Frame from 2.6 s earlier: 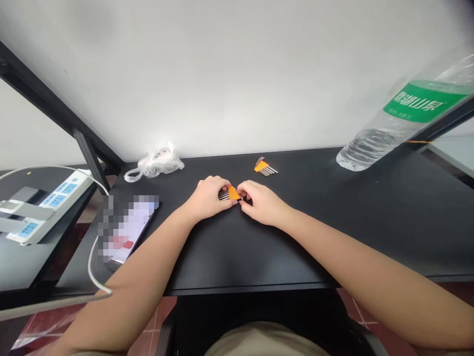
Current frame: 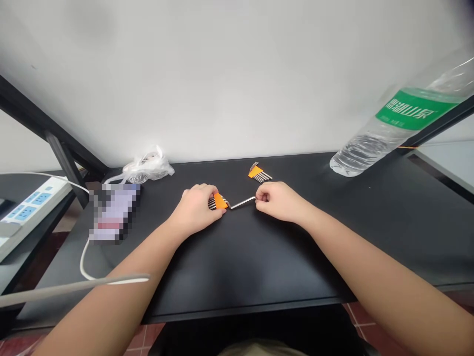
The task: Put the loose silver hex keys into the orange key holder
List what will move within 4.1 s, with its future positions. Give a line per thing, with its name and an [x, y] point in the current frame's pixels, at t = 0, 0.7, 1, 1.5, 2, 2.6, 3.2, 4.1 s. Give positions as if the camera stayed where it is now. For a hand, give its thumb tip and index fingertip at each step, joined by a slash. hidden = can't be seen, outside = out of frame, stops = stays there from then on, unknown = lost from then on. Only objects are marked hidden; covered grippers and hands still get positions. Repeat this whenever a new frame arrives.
orange hex key holder: [220, 201] [225, 201] [227, 202] [229, 204] [231, 204] [232, 205] [225, 199] [228, 201]
large silver hex key: hidden hidden hidden hidden hidden [239, 205] [245, 191] hidden
left hand: [224, 210]/[220, 199] [228, 210]/[224, 198] [231, 211]/[226, 198] [232, 213]/[228, 200] [235, 215]/[230, 200] [234, 214]/[230, 200] [228, 208]/[224, 195] [229, 210]/[228, 196]
right hand: [260, 204]/[261, 204] [258, 201]/[258, 193] [255, 204]/[256, 196] [252, 204]/[255, 199] [256, 202]/[255, 196] [248, 211]/[249, 213] [258, 197]/[258, 193] [249, 203]/[250, 207]

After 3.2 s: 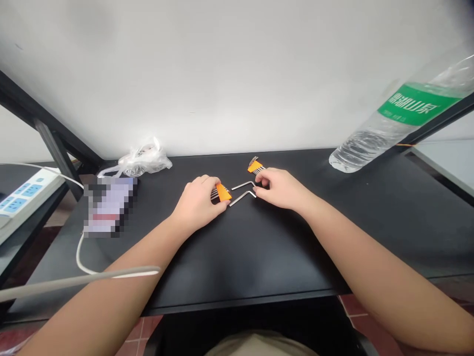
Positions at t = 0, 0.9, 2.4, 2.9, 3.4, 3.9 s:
orange hex key holder: [223, 193] [226, 195] [231, 197] [224, 193] [222, 187] [234, 201]
large silver hex key: [244, 185] hidden hidden [236, 202] stops
left hand: [226, 202]/[222, 189] [227, 204]/[227, 190] [234, 207]/[233, 191] [227, 200]/[226, 187] [227, 196]/[223, 184] [238, 212]/[238, 195]
right hand: [256, 191]/[256, 188] [248, 197]/[249, 201] [241, 197]/[238, 200] [253, 193]/[253, 196] [247, 203]/[240, 199] [238, 196]/[237, 202]

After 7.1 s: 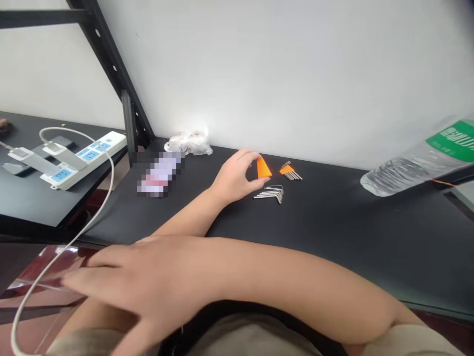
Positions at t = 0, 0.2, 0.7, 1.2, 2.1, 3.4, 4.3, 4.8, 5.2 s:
orange hex key holder: [263, 169] [270, 168] [258, 172] [259, 172] [263, 174] [264, 176] [263, 175] [266, 179] [263, 179]
largest silver hex key: [267, 197] [267, 197] [267, 197] [271, 189] [275, 182] hidden hidden hidden hidden
large silver hex key: [268, 194] hidden hidden hidden hidden [275, 187] [273, 181] [273, 182] hidden
medium-large silver hex key: [270, 192] hidden hidden hidden hidden hidden hidden hidden [283, 183]
left hand: [266, 179]/[264, 163] [274, 178]/[273, 162] [258, 181]/[259, 168] [261, 182]/[260, 168] [262, 183]/[266, 169] [261, 185]/[269, 171] [263, 185]/[268, 169] [266, 190]/[267, 175] [265, 189]/[266, 173]

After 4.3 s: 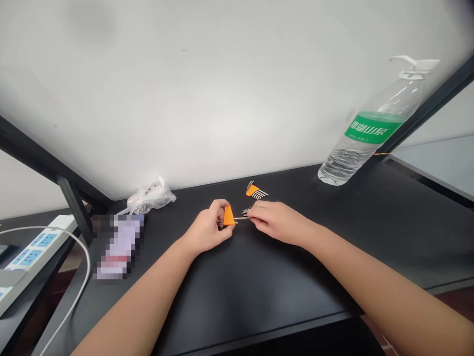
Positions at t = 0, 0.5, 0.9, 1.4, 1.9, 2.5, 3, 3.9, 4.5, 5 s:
orange hex key holder: [228, 217] [232, 219] [231, 220] [232, 221] stops
medium-large silver hex key: hidden hidden [251, 217] [246, 220] [246, 219] [245, 219] [242, 224] hidden hidden hidden
left hand: [232, 228]/[231, 209] [236, 232]/[233, 215] [235, 230]/[232, 212] [237, 234]/[232, 214] [238, 235]/[232, 215] [240, 236]/[233, 215] [242, 237]/[234, 218] stops
right hand: [257, 220]/[254, 225] [249, 228]/[239, 225] [260, 217]/[259, 219] [259, 225]/[257, 227] [257, 219]/[254, 223] [257, 218]/[254, 223] [253, 222]/[249, 226] [262, 215]/[254, 213] [264, 214]/[267, 219] [260, 220]/[260, 225]

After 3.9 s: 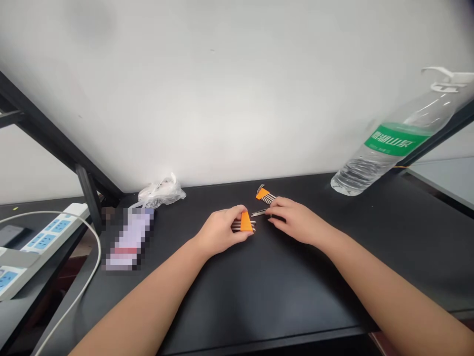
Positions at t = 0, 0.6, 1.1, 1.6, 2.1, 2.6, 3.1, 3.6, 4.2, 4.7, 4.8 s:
small silver hex key: hidden hidden hidden hidden hidden hidden [264, 216] [264, 222] [258, 219] [257, 223] [257, 223]
right hand: [273, 218]/[265, 215] [275, 217]/[277, 222] [273, 223]/[272, 228] [272, 223]/[270, 228] [272, 221]/[267, 226] [265, 222]/[256, 224] [274, 221]/[271, 222] [280, 226]/[280, 230] [274, 224]/[264, 229] [268, 229]/[261, 226] [268, 229]/[262, 226]

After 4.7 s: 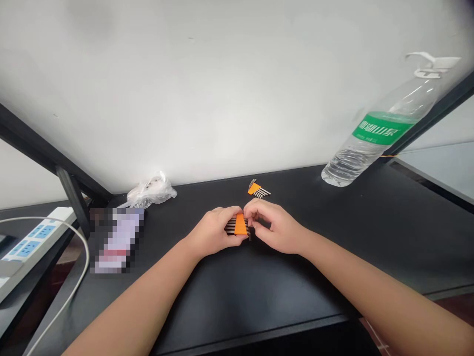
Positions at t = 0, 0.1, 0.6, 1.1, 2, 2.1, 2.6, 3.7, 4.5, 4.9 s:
thin silver hex key: hidden hidden [261, 216] [250, 218] [249, 221] [249, 224] [248, 220] hidden hidden hidden
tiny silver hex key: [249, 207] [249, 207] [249, 207] [249, 207] [249, 207] [249, 207] hidden [245, 214] [244, 217] hidden
left hand: [244, 237]/[243, 220] [245, 238]/[245, 220] [242, 241]/[247, 221] [235, 233]/[247, 215] [243, 235]/[250, 216] [245, 236]/[250, 218] [243, 235]/[251, 217] [240, 235]/[240, 219] [242, 238]/[243, 220] [243, 239]/[244, 223]
right hand: [256, 225]/[249, 223] [256, 226]/[250, 223] [274, 217]/[274, 219] [263, 220]/[263, 224] [255, 226]/[254, 228] [251, 228]/[256, 224] [246, 219]/[258, 220] [257, 216]/[254, 222] [247, 220]/[246, 220] [242, 218]/[248, 225]

